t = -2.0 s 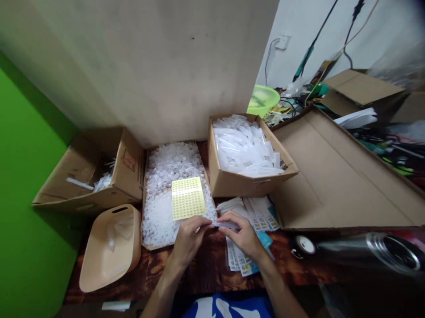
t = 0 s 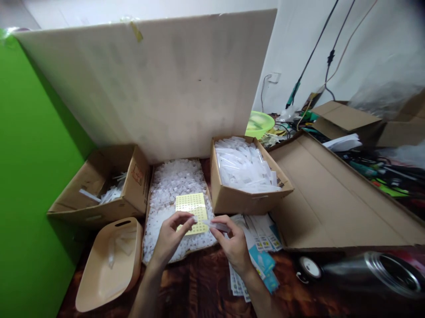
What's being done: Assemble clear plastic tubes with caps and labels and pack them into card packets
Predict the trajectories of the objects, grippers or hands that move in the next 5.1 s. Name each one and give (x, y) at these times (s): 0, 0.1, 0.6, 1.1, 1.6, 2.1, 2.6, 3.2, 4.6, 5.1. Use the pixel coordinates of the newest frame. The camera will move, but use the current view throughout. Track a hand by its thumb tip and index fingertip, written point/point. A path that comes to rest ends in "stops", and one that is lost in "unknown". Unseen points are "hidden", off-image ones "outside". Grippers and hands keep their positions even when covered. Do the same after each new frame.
clear plastic tube: (216, 226) (212, 226) (215, 236) (220, 239) (227, 247) (263, 245) (251, 228) (236, 227) (185, 234) (181, 235)
white and teal card packet: (254, 250) (254, 250) (254, 250) (254, 250) (254, 250) (246, 252) (224, 288) (186, 268) (170, 233) (171, 230)
white and teal card packet: hidden hidden hidden hidden hidden (249, 268) (235, 306) (208, 278) (212, 254) (212, 254)
left hand: (193, 218)/(192, 217) (197, 224)/(196, 223) (203, 233)/(207, 236) (211, 240)/(212, 241) (219, 246)/(222, 247) (236, 248)/(228, 253) (215, 270)/(209, 272) (187, 258)/(191, 258) (120, 242)/(121, 251) (122, 249)/(116, 254)
right hand: (212, 227)/(211, 224) (210, 229)/(209, 226) (212, 236)/(212, 234) (218, 235)/(217, 240) (228, 241)/(226, 245) (260, 245)/(259, 238) (249, 231)/(257, 221) (231, 228)/(243, 226) (188, 214)/(195, 206) (188, 244)/(183, 241)

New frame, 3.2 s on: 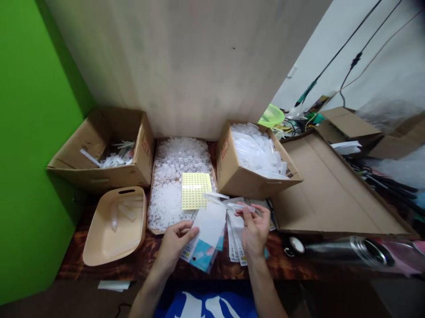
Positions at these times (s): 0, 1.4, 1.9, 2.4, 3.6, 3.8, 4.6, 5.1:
clear plastic tube: (240, 208) (189, 209) (186, 210) (186, 210) hidden hidden hidden hidden
white and teal card packet: (206, 236) (185, 206) (192, 202) (201, 204) (217, 222) (214, 220) (216, 227) (211, 216)
white and teal card packet: (215, 246) (218, 224) stops
left hand: (200, 228)/(201, 229) (127, 208)/(126, 217) (127, 216)/(120, 220) (130, 208)/(131, 210) (214, 234)/(206, 216) (214, 231)/(205, 214) (217, 237)/(210, 214) (209, 221)/(203, 210)
right hand: (245, 207)/(253, 206) (201, 190)/(204, 184) (200, 216)/(195, 214) (204, 225)/(198, 225) (242, 191)/(247, 190) (238, 199)/(230, 202) (229, 213)/(220, 221) (233, 204)/(225, 200)

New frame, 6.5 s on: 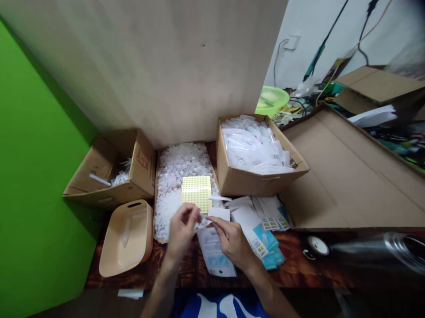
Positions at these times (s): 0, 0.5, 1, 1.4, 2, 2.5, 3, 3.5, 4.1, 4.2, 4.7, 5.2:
white and teal card packet: (216, 251) (227, 247) (218, 241) (209, 260) (213, 256) (216, 262) (218, 260) (220, 259) (219, 261) stops
left hand: (194, 207)/(196, 212) (126, 166)/(126, 164) (219, 251)/(208, 218) (203, 247)/(210, 236) (211, 285)/(212, 283) (206, 292)/(214, 274) (215, 293)/(223, 280) (207, 302)/(213, 293) (208, 292)/(210, 293) (210, 294)/(212, 294) (215, 298)/(216, 303) (214, 290)/(214, 296)
right hand: (216, 225)/(206, 222) (230, 219)/(221, 213) (226, 235)/(221, 216) (219, 243)/(216, 231) (237, 279)/(230, 276) (238, 295)/(230, 291) (240, 303)/(232, 298) (242, 295)/(236, 294) (240, 296)/(235, 296) (239, 295)/(235, 297) stops

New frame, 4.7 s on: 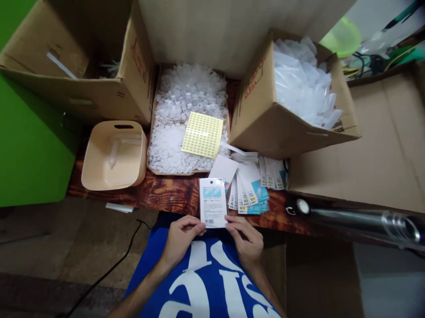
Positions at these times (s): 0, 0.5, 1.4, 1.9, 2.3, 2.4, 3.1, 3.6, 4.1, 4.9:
white and teal card packet: (213, 203) (212, 201) (212, 201) (212, 202) (212, 208) (210, 210) (221, 205) (231, 202) (229, 199) (260, 229)
left hand: (206, 225)/(204, 228) (207, 220)/(203, 223) (204, 215)/(202, 223) (203, 213)/(200, 224) (199, 220)/(198, 223) (206, 225)/(204, 224) (199, 208)/(203, 207) (221, 219)/(247, 216) (224, 229)/(250, 223) (228, 237)/(254, 238)
right hand: (229, 225)/(226, 227) (228, 225)/(225, 227) (229, 218)/(228, 224) (227, 216)/(228, 226) (231, 221)/(232, 230) (229, 223)/(229, 230) (242, 213)/(242, 219) (246, 208)/(243, 218) (246, 210)/(239, 214) (278, 248)/(259, 240)

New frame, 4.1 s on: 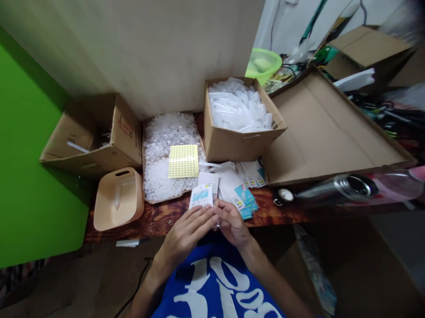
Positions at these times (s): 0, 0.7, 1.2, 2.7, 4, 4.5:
white and teal card packet: (202, 203) (220, 218) hidden hidden hidden hidden
clear plastic tube: hidden hidden hidden (219, 163) (200, 177) (210, 161)
left hand: (203, 229)/(218, 217) (201, 233)/(214, 225) (206, 197)/(195, 208) (191, 186)/(193, 186) (191, 177)/(193, 178) (166, 151)/(171, 152)
right hand: (216, 208)/(217, 215) (229, 226)/(228, 229) unknown

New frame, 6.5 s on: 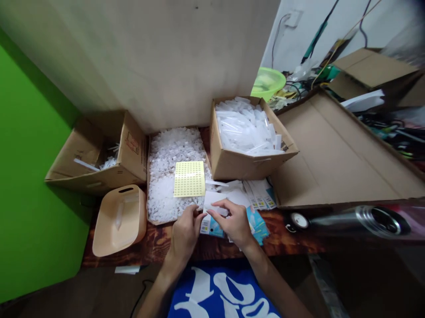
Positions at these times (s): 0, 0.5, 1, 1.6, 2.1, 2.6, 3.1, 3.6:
white and teal card packet: (213, 216) (214, 211) (220, 243) (226, 242) (224, 227) (222, 223) (222, 223) (231, 230)
clear plastic tube: (216, 211) (247, 201) (240, 204) (218, 232) (223, 220) (219, 216) (221, 220) (222, 224)
small clear bagged part: (119, 216) (119, 216) (119, 216) (119, 216) (119, 216) (166, 217) (212, 217) (280, 210)
left hand: (202, 215)/(203, 210) (207, 217)/(205, 220) (211, 236)/(202, 235) (213, 239)/(214, 239) (189, 221)/(195, 218) (122, 210)/(123, 213) (207, 221)/(209, 215) (214, 230)/(215, 224)
right hand: (208, 209)/(212, 211) (248, 203)/(244, 195) (238, 205)/(247, 198) (240, 235)/(232, 227) (239, 215)/(240, 213) (247, 211)/(261, 202) (213, 220)/(211, 210) (275, 205)/(283, 209)

